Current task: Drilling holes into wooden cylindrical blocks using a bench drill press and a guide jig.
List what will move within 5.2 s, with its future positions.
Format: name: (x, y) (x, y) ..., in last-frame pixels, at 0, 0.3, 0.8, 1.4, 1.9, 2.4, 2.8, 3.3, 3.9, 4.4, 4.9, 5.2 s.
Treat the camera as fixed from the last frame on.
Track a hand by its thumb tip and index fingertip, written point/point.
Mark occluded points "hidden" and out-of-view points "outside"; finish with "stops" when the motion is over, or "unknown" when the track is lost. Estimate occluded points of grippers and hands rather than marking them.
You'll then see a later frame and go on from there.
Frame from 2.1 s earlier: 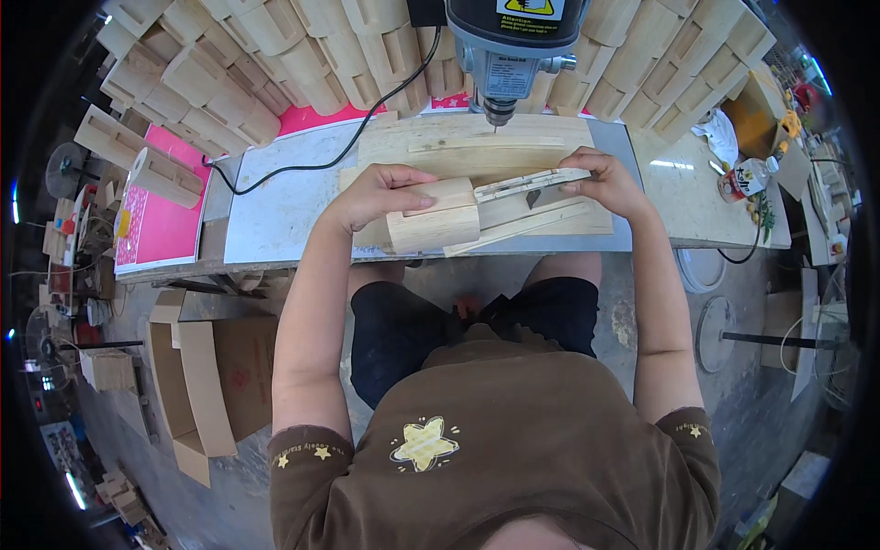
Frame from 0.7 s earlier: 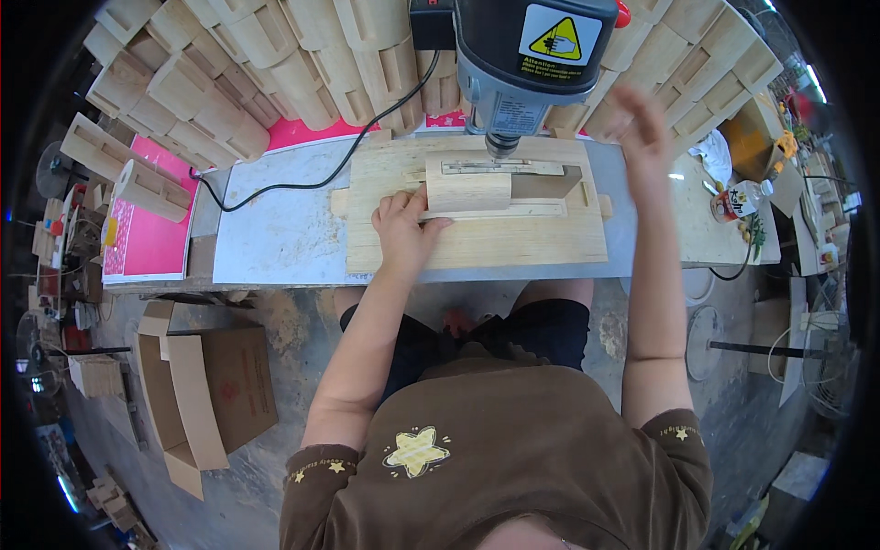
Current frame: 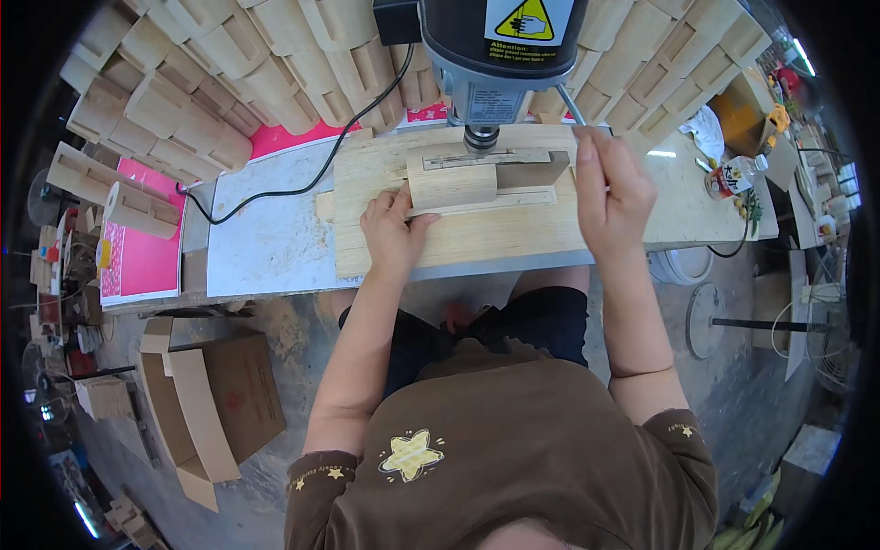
slotted wooden cylinder block: (452, 179) (451, 179) (483, 176) (484, 178) (481, 176) (477, 182) (380, 272) (410, 270) (471, 233) (463, 179) stops
wooden guide jig: (509, 183) (507, 183) (538, 178) (534, 182) (536, 179) (534, 186) (504, 256) (509, 257) (531, 234) (516, 180) stops
drill press feed lever with red knob: (571, 106) (560, 118) (560, 119) (560, 119) (591, 15) (592, 4) (592, 4) (592, 4) (592, 4) (592, 4) outside (586, 40)
left hand: (435, 219)/(415, 184) (433, 219)/(413, 183) (460, 212)/(441, 179) (460, 214)/(443, 180) (460, 213)/(442, 181) (453, 214)/(442, 189) (356, 295)/(343, 275) (379, 260)/(377, 280) (457, 261)/(429, 220) (441, 220)/(422, 181) (433, 221)/(419, 187) (433, 221)/(418, 186)
right hand: (585, 143)/(583, 141) (547, 159)/(549, 147) outside (551, 162)/(548, 155) outside (550, 184)/(550, 160) (564, 246)/(559, 225) (560, 248)/(554, 226) (551, 233)/(551, 206) (535, 172)/(533, 145) outside (598, 6)/(594, 3)

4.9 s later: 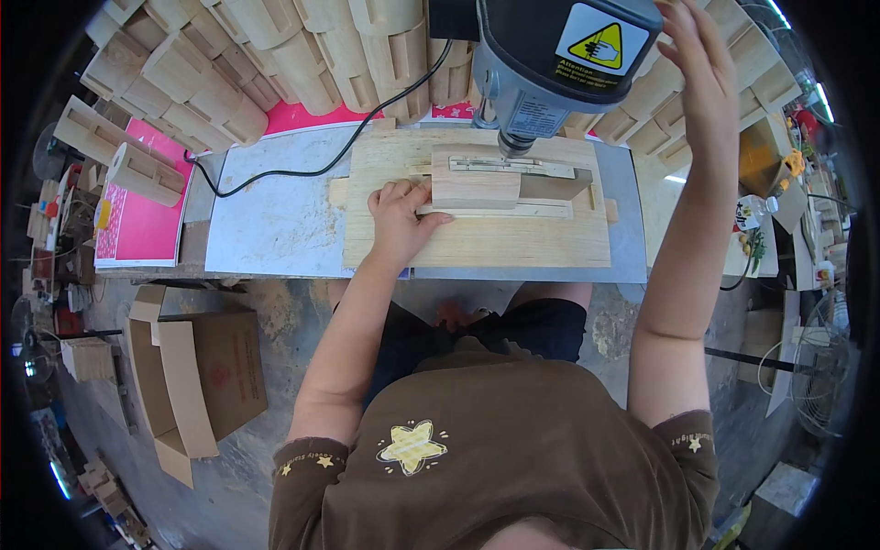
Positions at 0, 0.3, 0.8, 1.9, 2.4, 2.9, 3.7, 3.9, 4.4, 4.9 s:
slotted wooden cylinder block: (476, 183) (477, 182) (477, 179) (505, 180) (503, 182) (502, 180) (374, 241) (381, 268) (486, 264) (506, 186)
wooden guide jig: (529, 191) (531, 191) (532, 190) (557, 191) (553, 192) (555, 191) (513, 241) (493, 270) (541, 269) (557, 198)
drill press feed lever with red knob: (660, 25) (645, 73) (601, 137) (634, 106) (590, 141) (625, 45) hidden hidden hidden (641, 26)
left hand: (446, 221)/(436, 185) (446, 220)/(436, 183) (446, 221)/(438, 184) (473, 219)/(465, 183) (473, 219)/(463, 186) (472, 219)/(462, 187) (357, 259)/(345, 254) (345, 250)/(347, 274) (452, 280)/(440, 269) (478, 238)/(460, 192)
right hand: (676, 26)/(667, 13) (652, 38)/(647, 32) (595, 181)/(591, 160) (653, 86)/(645, 100) (574, 184)/(575, 174) outside/(637, 11) (565, 242)/(570, 219) (552, 262)/(555, 241) (554, 267)/(561, 246) (564, 197)/(575, 170)

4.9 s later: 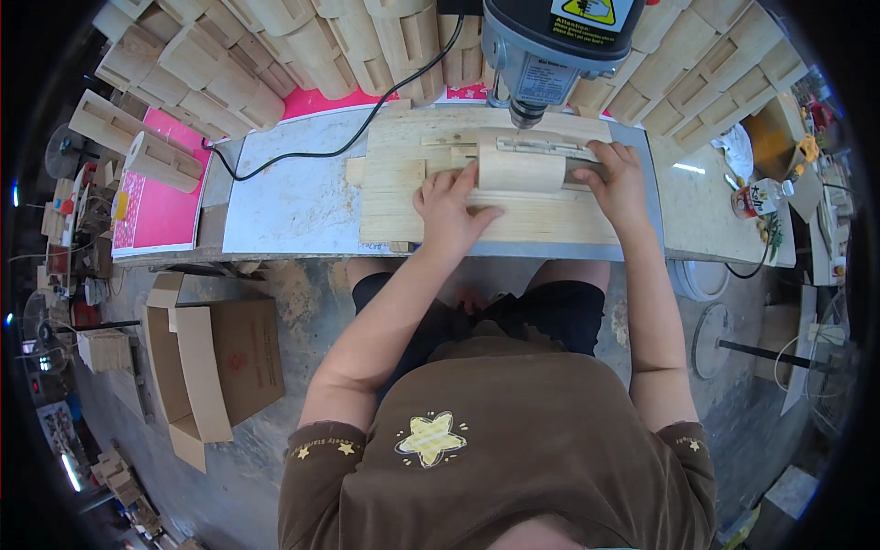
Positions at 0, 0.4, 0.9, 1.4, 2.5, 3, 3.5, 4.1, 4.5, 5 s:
slotted wooden cylinder block: (521, 164) (485, 153) (488, 155) (484, 153) (523, 154) (519, 157) (522, 156) (511, 163) (241, 246) (193, 248)
wooden guide jig: (572, 175) (549, 166) (550, 166) (550, 168) (574, 169) (581, 171) (577, 170) (567, 177) (508, 248) (511, 223)
drill press feed lever with red knob: (646, 4) (649, 18) (652, 38) (624, 115) (644, 56) (608, 113) (644, 45) outside stops
left hand: (495, 215)/(476, 169) (462, 197)/(449, 161) (461, 196)/(452, 162) (462, 196)/(452, 161) (489, 195)/(479, 161) (495, 194)/(485, 159) (491, 195)/(482, 159) (493, 192)/(477, 156) (309, 228)/(290, 196) (256, 217)/(222, 198)
right hand: (579, 175)/(589, 147) (598, 130)/(609, 100) outside (630, 148)/(631, 118) (665, 23)/(656, 36) (605, 157)/(593, 142) (653, 15)/(649, 21) (582, 176)/(582, 154) (577, 244)/(575, 227) (580, 229)/(582, 213)

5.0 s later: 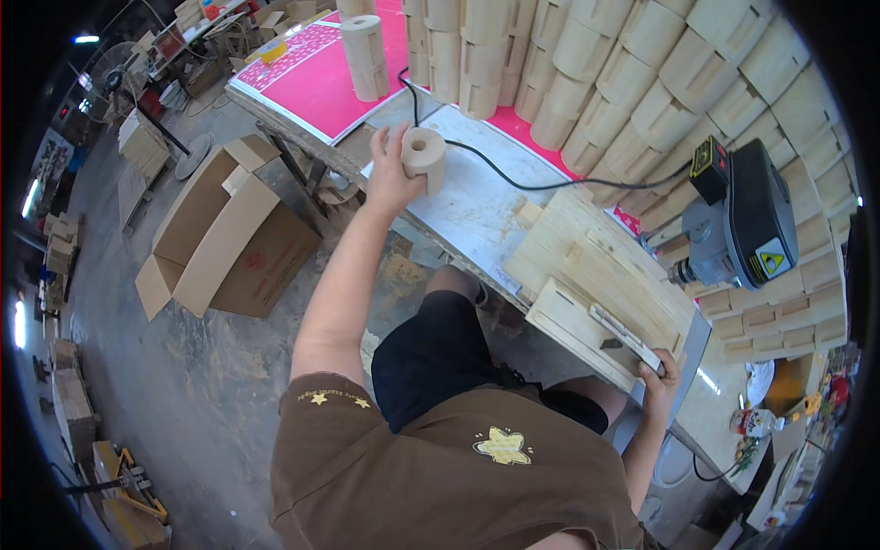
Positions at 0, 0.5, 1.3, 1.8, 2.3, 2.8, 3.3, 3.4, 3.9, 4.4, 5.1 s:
slotted wooden cylinder block: (424, 158) (385, 92) (355, 5) (356, 10) (358, 6) outside outside stops
slotted wooden cylinder block: hidden hidden hidden hidden hidden hidden hidden hidden outside hidden (572, 272)
wooden guide jig: (597, 333) (596, 342) (597, 353) (598, 358) (600, 366) (599, 364) (594, 348) (592, 346) (588, 342) (584, 344) (596, 349)
left hand: (418, 173)/(408, 134) (394, 116)/(369, 97) (370, 19)/(335, 13) (391, 96)/(343, 85) (387, 90)/(354, 78) (386, 79)/(352, 72) (387, 35)/(344, 33) outside outside unknown
right hand: (640, 367)/(647, 358) (641, 377)/(648, 364) (639, 387)/(646, 374) (643, 387)/(650, 377) (649, 394)/(652, 380) (644, 394)/(650, 382) (633, 387)/(644, 378) (631, 385)/(642, 377) (623, 381)/(634, 374) (617, 384)/(628, 374) (639, 375)/(649, 357)

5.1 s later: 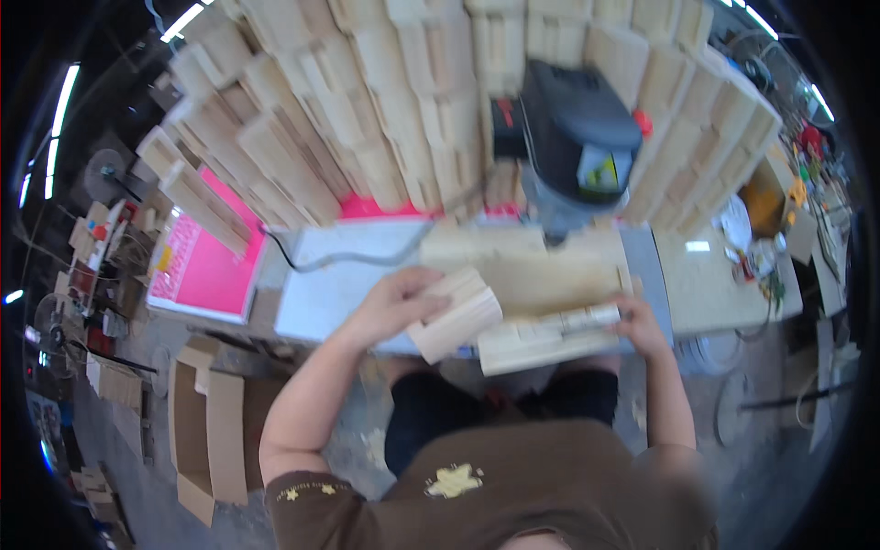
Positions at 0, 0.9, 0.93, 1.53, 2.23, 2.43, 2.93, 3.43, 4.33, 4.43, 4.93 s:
slotted wooden cylinder block: (455, 315) (525, 326) (525, 326) (550, 272) (537, 258) (538, 260) (525, 269) (522, 272) (541, 271) stops
wooden guide jig: (550, 338) (572, 327) (572, 326) (594, 278) (578, 266) (580, 268) (571, 275) (568, 276) (586, 275) stops
drill press feed lever with red knob: (639, 131) hidden hidden hidden hidden hidden (643, 177) (622, 226) (631, 160) (629, 159) (627, 221)
left hand: (441, 298)/(442, 275) (490, 275)/(496, 266) (484, 276)/(490, 268) (535, 315)/(515, 279) (519, 296)/(507, 262) (518, 295)/(504, 274) (500, 304)/(492, 271) (499, 305)/(491, 272) (517, 301)/(510, 274) stops
right hand: (605, 330)/(603, 308) (588, 318)/(587, 301) (588, 320)/(587, 303) (613, 274)/(614, 256) (616, 231)/(614, 209) (673, 139)/(665, 122) (655, 143)/(651, 146) (629, 255)/(624, 249) (636, 108)/(634, 122) (629, 105)/(627, 122) (635, 246)/(631, 248)

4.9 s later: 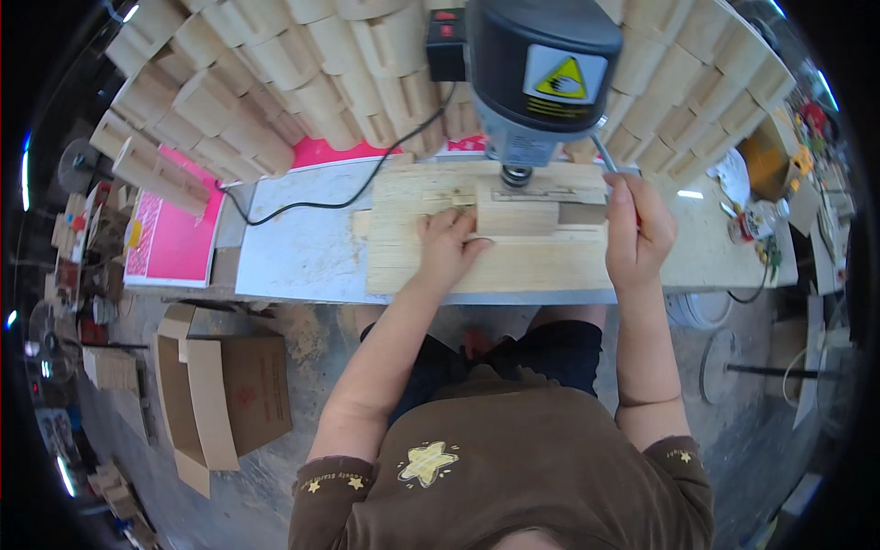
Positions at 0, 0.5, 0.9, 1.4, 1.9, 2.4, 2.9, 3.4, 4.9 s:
slotted wooden cylinder block: (517, 210) (529, 196) (530, 194) (529, 197) (412, 266) (439, 288) (464, 263) (491, 260) (459, 214)
wooden guide jig: (568, 217) (576, 204) (578, 205) (581, 208) (528, 261) (521, 286) (532, 268) (545, 268) (513, 216)
drill press feed lever with red knob: (605, 155) (573, 183) (624, 120) (627, 90) (629, 59) stops
left hand: (486, 246)/(478, 213) (500, 235)/(489, 203) (506, 233)/(497, 195) (505, 231)/(490, 214) (396, 290)/(389, 270) (412, 275)/(409, 290) (456, 295)/(439, 259) (477, 295)/(464, 262) (440, 248)/(436, 223)
right hand: (616, 187)/(611, 189) (591, 194)/(583, 181) (658, 83)/(654, 70) (599, 175)/(592, 160) (575, 255)/(580, 236) (560, 276)/(569, 253) (564, 264)/(573, 243) (549, 263)/(556, 240) (631, 57)/(638, 41)

